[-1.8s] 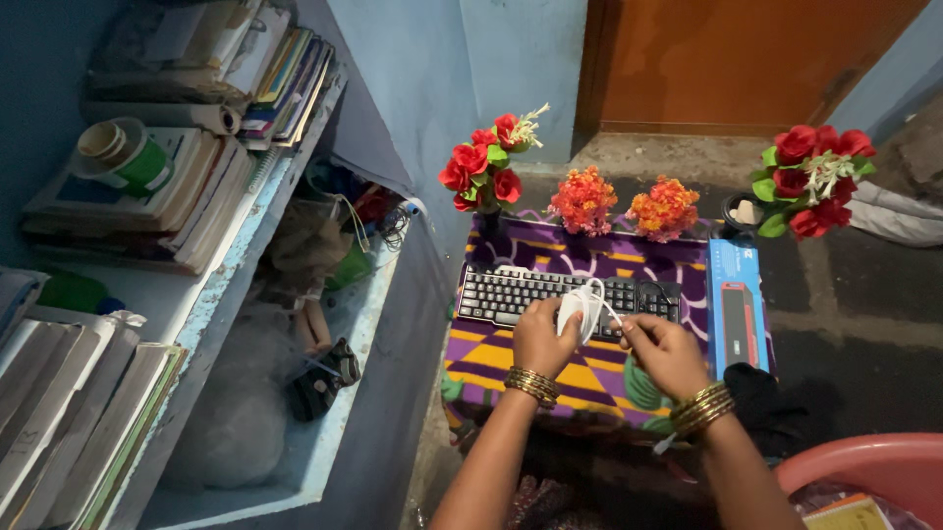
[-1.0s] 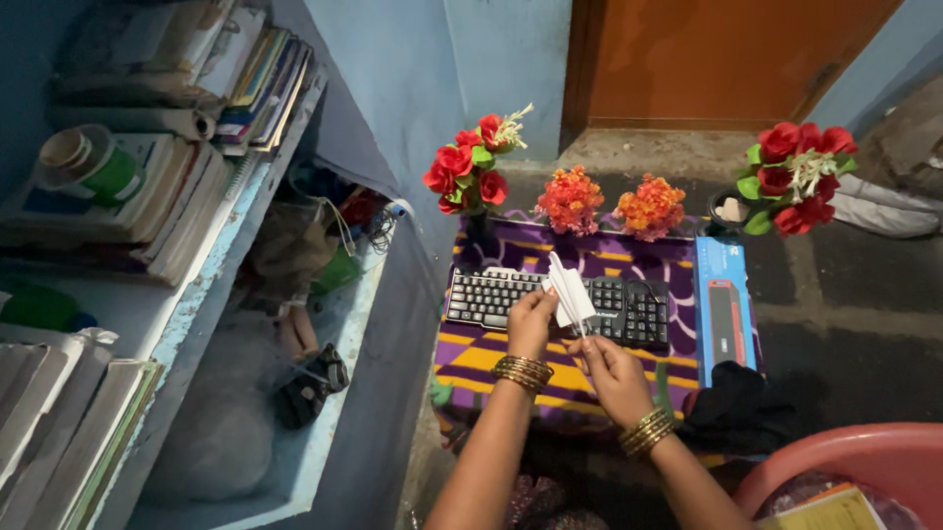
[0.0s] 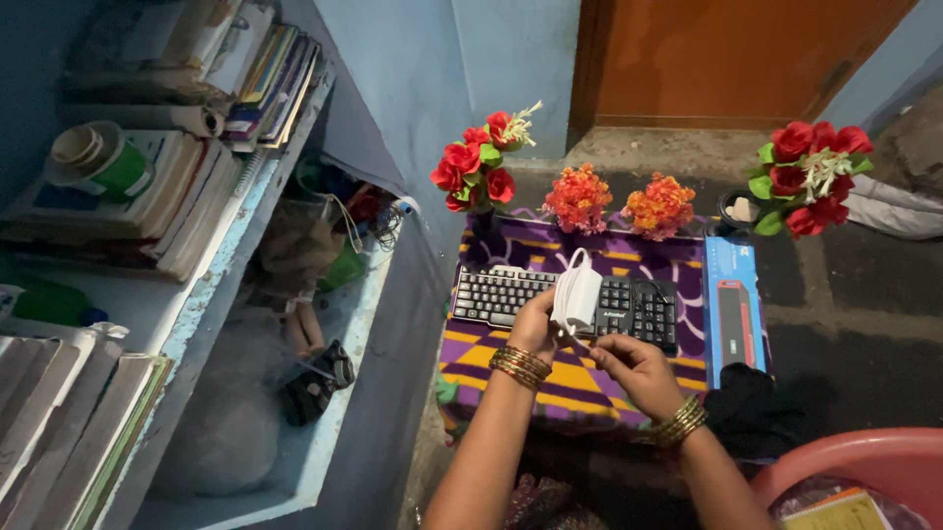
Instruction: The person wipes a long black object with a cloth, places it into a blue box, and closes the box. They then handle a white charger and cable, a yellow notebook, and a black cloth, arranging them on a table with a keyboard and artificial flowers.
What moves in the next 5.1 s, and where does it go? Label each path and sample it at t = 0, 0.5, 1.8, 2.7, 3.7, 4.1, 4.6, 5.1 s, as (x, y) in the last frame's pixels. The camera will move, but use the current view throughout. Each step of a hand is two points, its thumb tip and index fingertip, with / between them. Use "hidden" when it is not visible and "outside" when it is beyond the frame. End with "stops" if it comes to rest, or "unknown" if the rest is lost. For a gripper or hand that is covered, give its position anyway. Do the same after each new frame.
white charger with cable: (576, 297) (593, 338) (600, 347) (600, 334) (599, 343) (604, 343) (601, 337) (593, 333)
left hand: (556, 287)/(579, 290) (581, 318)/(599, 326) (593, 325)/(596, 342) (590, 314)/(604, 317) (596, 310)/(614, 319) (603, 309)/(620, 322) (598, 304)/(614, 312) (586, 300)/(602, 309)
right hand: (597, 357)/(592, 357) (629, 368)/(622, 357) (649, 336)/(652, 327) (634, 341)/(634, 326) (647, 366)/(642, 350) (629, 368)/(644, 363) (615, 351)/(629, 346) (619, 347)/(623, 331)

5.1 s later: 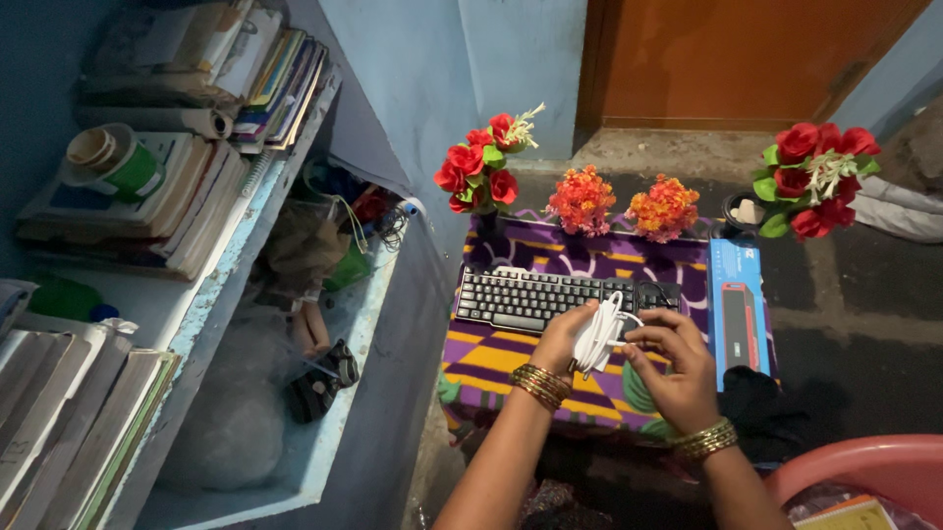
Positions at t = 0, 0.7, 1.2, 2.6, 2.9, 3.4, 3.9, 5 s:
white charger with cable: (598, 336) (606, 338) (599, 320) (596, 324) (595, 340) (593, 368) (604, 380) (653, 385)
left hand: (592, 302)/(608, 311) (605, 311)/(612, 319) (586, 293)/(603, 293) (581, 307)/(586, 303) (579, 318)/(589, 320) (584, 344)/(590, 342) (602, 373)/(598, 368) (631, 407)/(623, 386)
right hand: (624, 350)/(629, 334) (617, 352)/(626, 342) (615, 340)/(640, 297) (606, 362)/(608, 347) (603, 385)/(602, 365) (616, 380)/(604, 378) (621, 404)/(617, 397) (629, 428)/(646, 408)

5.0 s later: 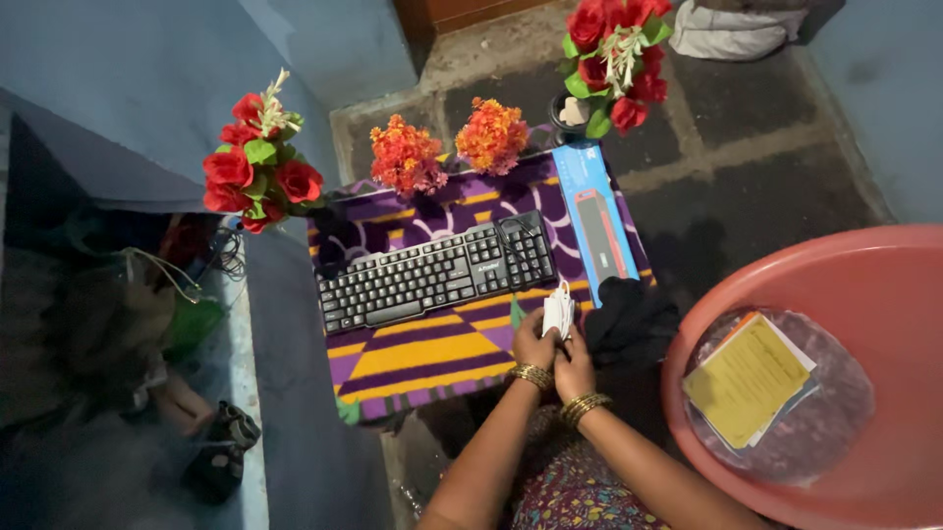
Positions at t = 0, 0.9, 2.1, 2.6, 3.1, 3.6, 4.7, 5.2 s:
white charger with cable: (558, 314) (564, 307) (547, 284) stops
left hand: (555, 331)/(543, 312) (551, 328)/(547, 317) (514, 385)/(488, 356) (499, 426)/(472, 395) (503, 433)/(479, 400) (524, 443)/(503, 406) (672, 452)/(663, 407) (705, 439)/(713, 401)
right hand: (558, 352)/(570, 325) (556, 344)/(569, 316) (529, 394)/(553, 348) (520, 430)/(547, 381) (531, 446)/(559, 400) (569, 464)/(604, 420) (686, 475)/(744, 451) (716, 471)/(782, 476)

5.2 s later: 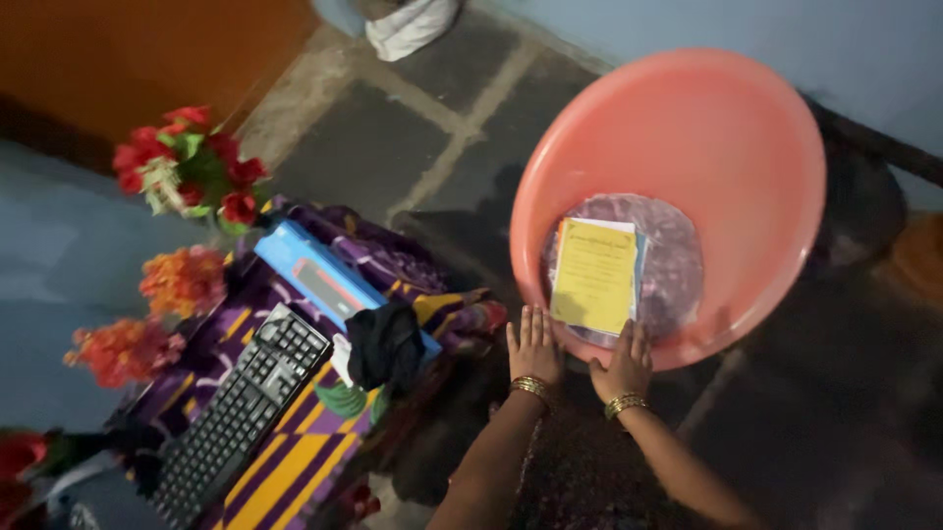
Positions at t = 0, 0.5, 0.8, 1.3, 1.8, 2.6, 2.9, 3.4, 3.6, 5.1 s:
yellow spiral notebook: (594, 277) (594, 277) (594, 277) (594, 277) (592, 263) (587, 277) (577, 300) (562, 296) (554, 285) (457, 441)
left hand: (561, 344)/(542, 309) (561, 333)/(554, 302) (561, 332)/(552, 305) (564, 318)/(546, 298) (562, 313)/(548, 292) (568, 328)/(568, 316) (555, 350)/(555, 343) (539, 344)/(536, 331) (529, 330)/(515, 314) (461, 460)/(438, 449)
right hand: (592, 359)/(631, 320) (598, 360)/(640, 333) (599, 351)/(636, 329) (597, 334)/(627, 313) (603, 334)/(632, 319) (609, 327)/(627, 318) (611, 340)/(628, 335) (602, 342)/(602, 330) (599, 336)/(604, 322) (554, 394)/(549, 369)

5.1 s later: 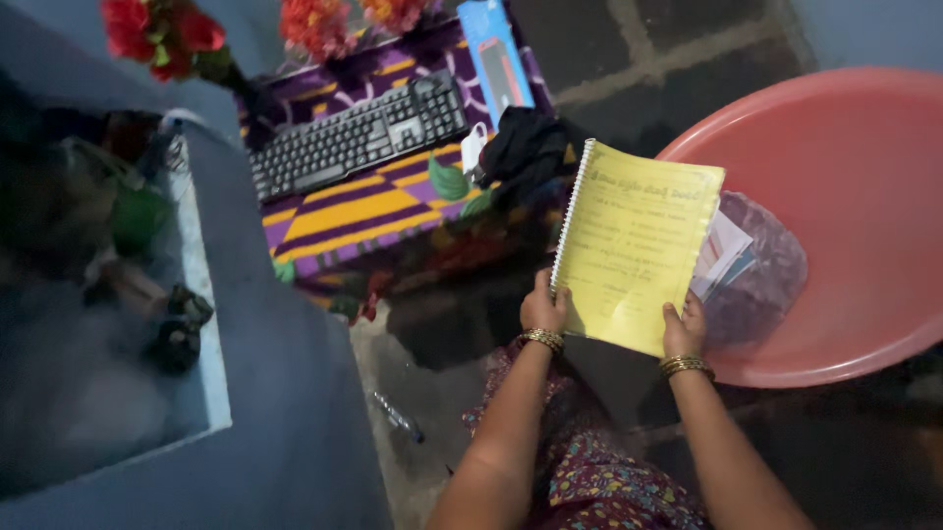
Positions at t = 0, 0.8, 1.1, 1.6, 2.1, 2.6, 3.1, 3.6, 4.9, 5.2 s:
yellow spiral notebook: (635, 247) (581, 283) (544, 286) (474, 283) (415, 272) (369, 255) (330, 227) (303, 242) (293, 219) (291, 215)
black keyboard: (358, 137) (358, 137) (358, 137) (358, 137) (358, 137) (358, 137) (358, 137) (379, 130) (342, 78) (337, 71)
left hand: (564, 289)/(552, 271) (517, 322)/(506, 303) (483, 325)/(473, 307) (425, 329)/(412, 315) (373, 324)/(358, 313) (341, 293)/(350, 288) (313, 257)/(316, 250) (297, 269)/(306, 267) (284, 250)/(296, 249) (281, 246)/(294, 242)
right hand: (664, 299)/(675, 280) (607, 326)/(616, 309) (571, 325)/(577, 310) (507, 313)/(513, 298) (448, 301)/(454, 283) (415, 257)/(414, 240) (386, 194)/(385, 188) (397, 123)/(399, 136) (384, 80)/(386, 89) (386, 78)/(390, 88)

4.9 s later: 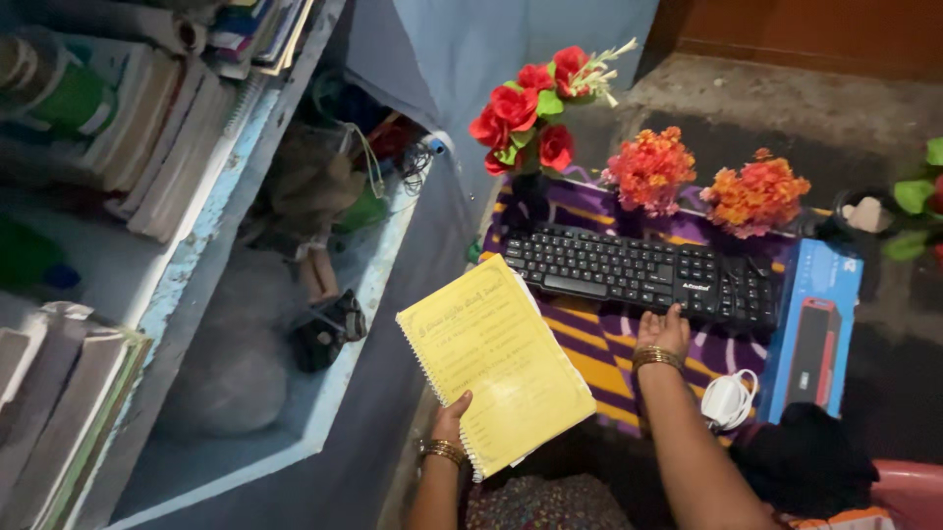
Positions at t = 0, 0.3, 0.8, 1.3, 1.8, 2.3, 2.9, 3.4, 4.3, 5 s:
yellow spiral notebook: (495, 365) (497, 363) (497, 361) (498, 354) (503, 355) (508, 349) (519, 345) (517, 341) (510, 342) (504, 338)
black keyboard: (641, 277) (647, 274) (650, 276) (593, 292) stops
left hand: (470, 393)/(476, 386) (471, 389)/(479, 380) (473, 390)/(480, 381) (486, 390)/(487, 378) (505, 402)/(490, 410) (490, 382)/(491, 394) (493, 383)/(482, 391) (493, 379)/(482, 389) (489, 388)/(473, 388) (484, 363)/(485, 378)
right hand: (679, 301)/(675, 310) (683, 302)/(679, 310) (685, 314)/(679, 310) (559, 340)/(562, 317) (554, 321)/(550, 300) (572, 326)/(570, 305) (602, 336)/(630, 317) (598, 343)/(612, 322) (599, 346)/(615, 332) (576, 372)/(588, 363)

